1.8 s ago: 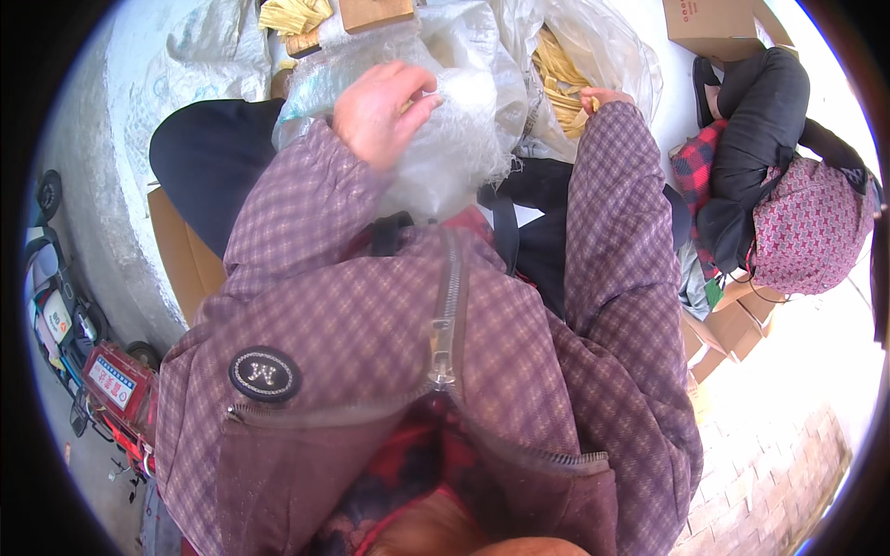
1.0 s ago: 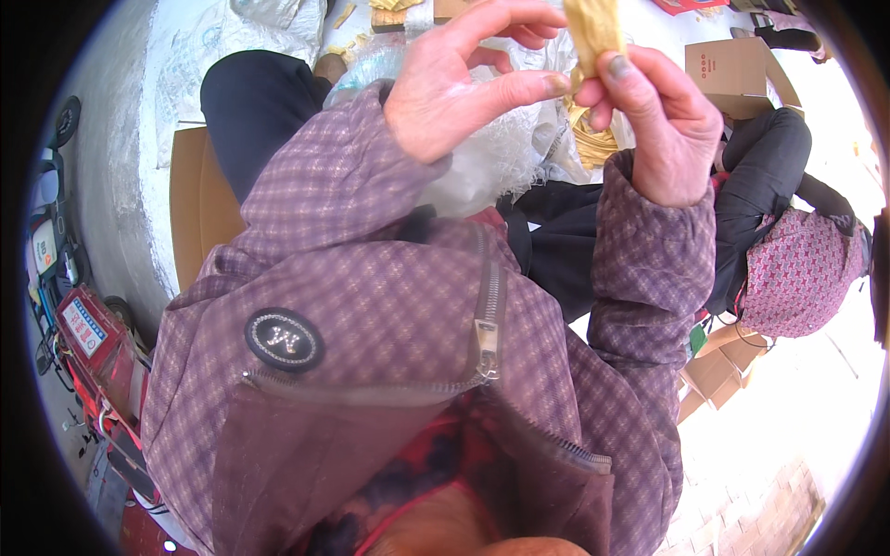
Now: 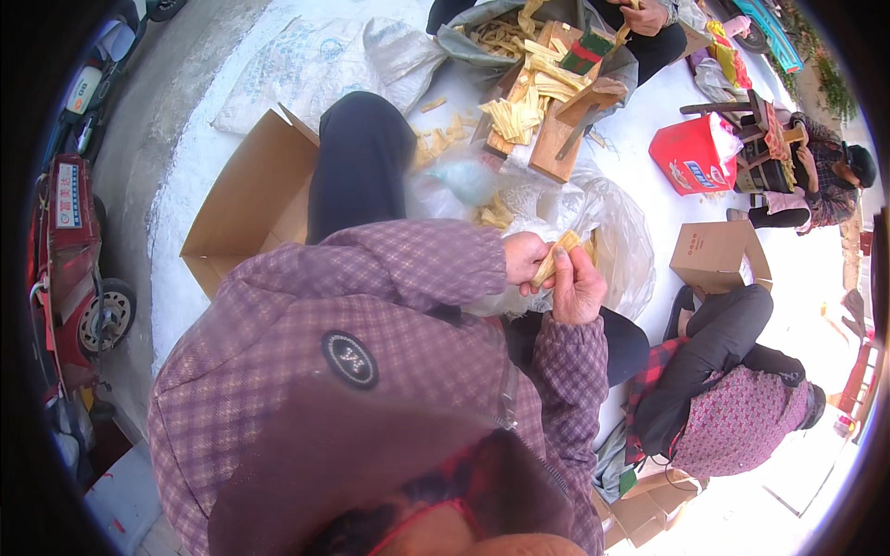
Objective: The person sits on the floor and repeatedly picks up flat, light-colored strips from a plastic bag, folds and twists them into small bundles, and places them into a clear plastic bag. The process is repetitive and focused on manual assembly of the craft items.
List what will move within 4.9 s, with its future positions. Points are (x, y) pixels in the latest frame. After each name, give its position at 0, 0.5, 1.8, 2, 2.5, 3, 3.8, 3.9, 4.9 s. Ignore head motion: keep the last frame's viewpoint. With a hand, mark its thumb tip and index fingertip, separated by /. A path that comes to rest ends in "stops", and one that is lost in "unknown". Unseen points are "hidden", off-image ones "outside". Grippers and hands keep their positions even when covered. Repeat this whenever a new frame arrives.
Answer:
long pale yellow strip: (555, 259) (526, 268) (543, 243) (549, 252) (534, 246) (583, 141) (580, 201) (547, 211) (618, 269)
left hand: (546, 283)/(549, 291) (523, 263)/(542, 260) (538, 229)/(535, 236) (535, 221)/(527, 236) (540, 246)/(539, 244) (571, 133)/(571, 130) (561, 264)/(567, 241) (566, 274)/(574, 256) (594, 271)/(590, 278)
right hand: (560, 254)/(553, 256) (545, 259)/(524, 264) (542, 261)/(540, 250) (558, 279)/(550, 273) (545, 281)/(538, 275) (597, 170)/(595, 160) (572, 215)/(570, 205) (557, 225)/(554, 219) (613, 278)/(612, 262)

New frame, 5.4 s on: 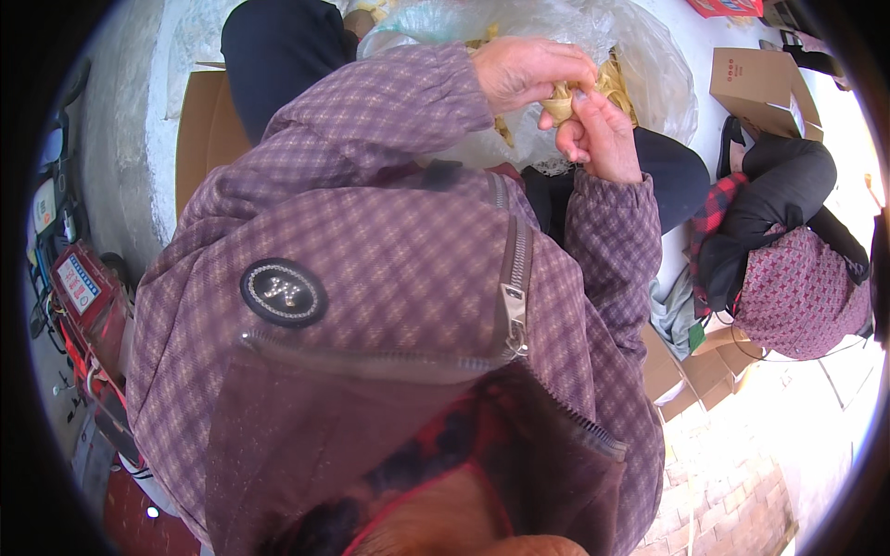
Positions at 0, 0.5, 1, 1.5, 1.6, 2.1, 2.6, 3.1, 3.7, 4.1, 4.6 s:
long pale yellow strip: (560, 104) (551, 80) (551, 94) (556, 87) (544, 77) (534, 46) outside (525, 94) (542, 111) (541, 89) (545, 101)
left hand: (552, 94)/(590, 94) (535, 82)/(549, 73) (536, 89)/(543, 78) (537, 57)/(532, 77) (551, 79)/(552, 84) (527, 33)/(530, 26) outside (547, 98)/(556, 124) (540, 100)/(564, 95) (535, 88)/(545, 77) (535, 95)/(541, 82)
right hand: (578, 94)/(553, 96) (553, 92)/(549, 77) (564, 80)/(544, 77) (574, 131)/(578, 115) (570, 121)/(576, 103) (573, 91)/(569, 77) outside (533, 113)/(521, 102) (558, 102)/(541, 108) (547, 100)/(550, 87) (557, 92)/(545, 82)

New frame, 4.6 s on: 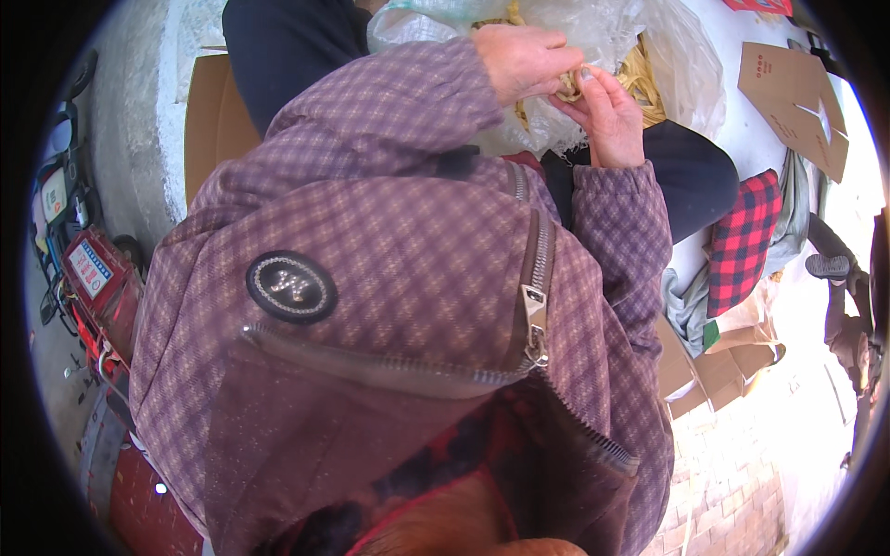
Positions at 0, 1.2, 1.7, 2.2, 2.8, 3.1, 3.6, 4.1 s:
long pale yellow strip: (569, 86) (572, 25) outside outside (587, 75) (564, 98) (565, 75) (554, 92)
left hand: (557, 79)/(564, 65) (570, 4)/(567, 4) outside (560, 12)/(554, 8) (548, 85)/(572, 79) (569, 100)/(592, 91) (551, 75)/(563, 65) (537, 86)/(547, 74)
right hand: (582, 76)/(569, 65) (618, 92)/(605, 76) outside outside (590, 82)/(586, 71) (582, 91)/(553, 94) (570, 88)/(570, 72) (572, 99)/(558, 76)

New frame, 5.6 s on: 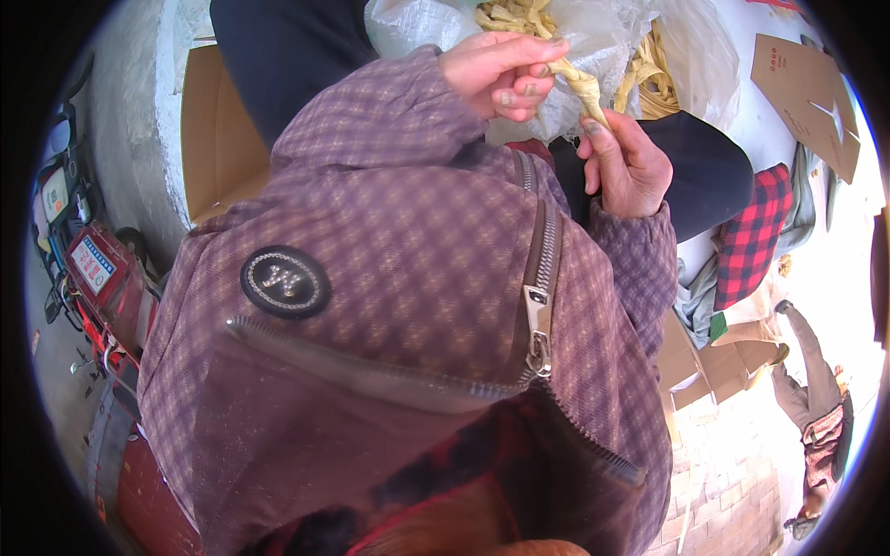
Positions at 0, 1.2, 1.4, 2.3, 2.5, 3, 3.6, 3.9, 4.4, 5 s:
long pale yellow strip: (583, 88) hidden outside (624, 67) (605, 74) (576, 79) (582, 63) (577, 66) (575, 62) (585, 79)

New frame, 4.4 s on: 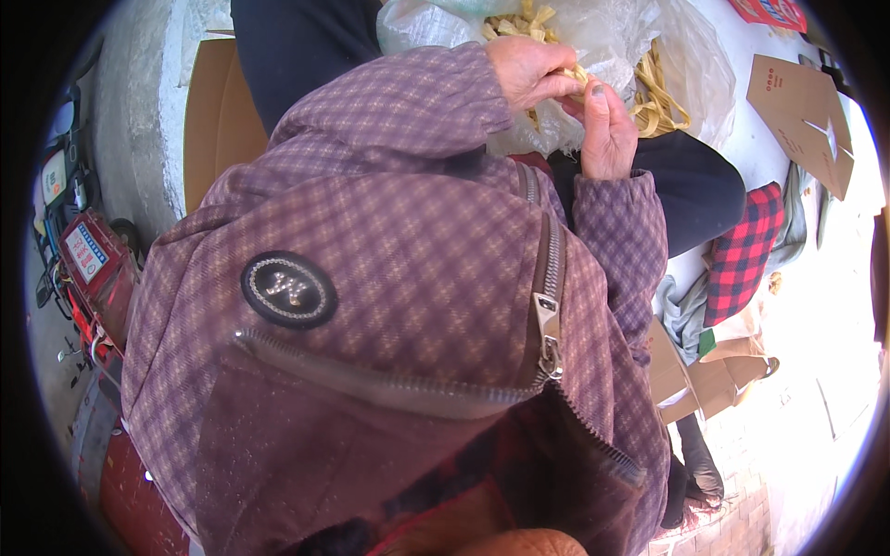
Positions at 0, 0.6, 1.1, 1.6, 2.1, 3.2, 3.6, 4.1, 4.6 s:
long pale yellow strip: (577, 78) (586, 93) (562, 123) hidden outside (607, 67) (572, 81) (587, 65) (573, 66)
left hand: (578, 90)/(563, 80) (570, 65)/(554, 87) (571, 109)/(571, 110) unknown
right hand: (580, 91)/(577, 73) (596, 148)/(597, 131) (586, 162)/(582, 145) unknown

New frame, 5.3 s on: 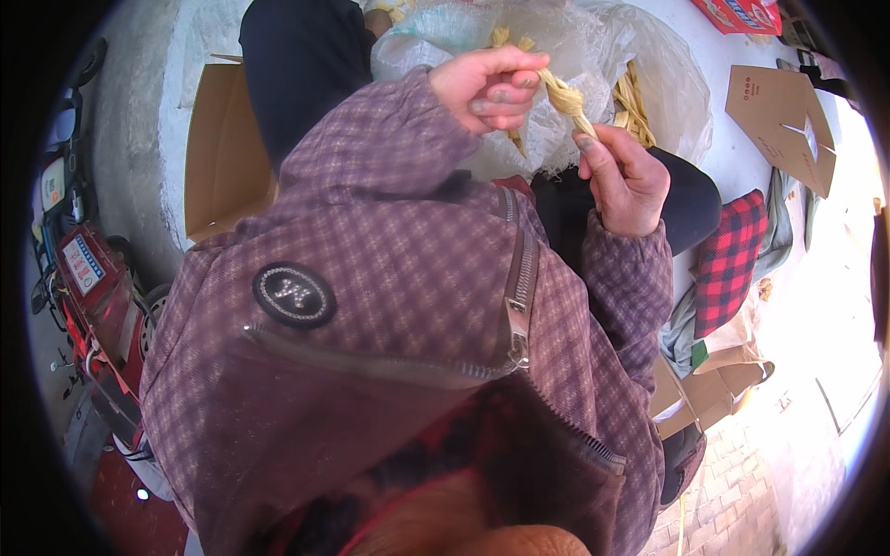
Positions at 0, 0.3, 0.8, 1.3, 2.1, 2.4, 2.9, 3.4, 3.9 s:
long pale yellow strip: (566, 100) (570, 101) (544, 114) outside (575, 95) (603, 111) (548, 136) (557, 102) (557, 109)
left hand: (544, 53)/(518, 81) (553, 88)/(558, 80) (547, 101)/(547, 95) outside (577, 94)/(586, 130) (581, 133)/(580, 147) (565, 119)/(577, 117) (556, 101)/(555, 94) (546, 102)/(546, 95)
right hand: (583, 141)/(577, 130) (576, 139)/(569, 128) (562, 148)/(554, 139) outside (564, 110)/(571, 95) (600, 111)/(592, 107) (570, 126)/(546, 131) (561, 111)/(563, 94) (560, 120)/(554, 107)

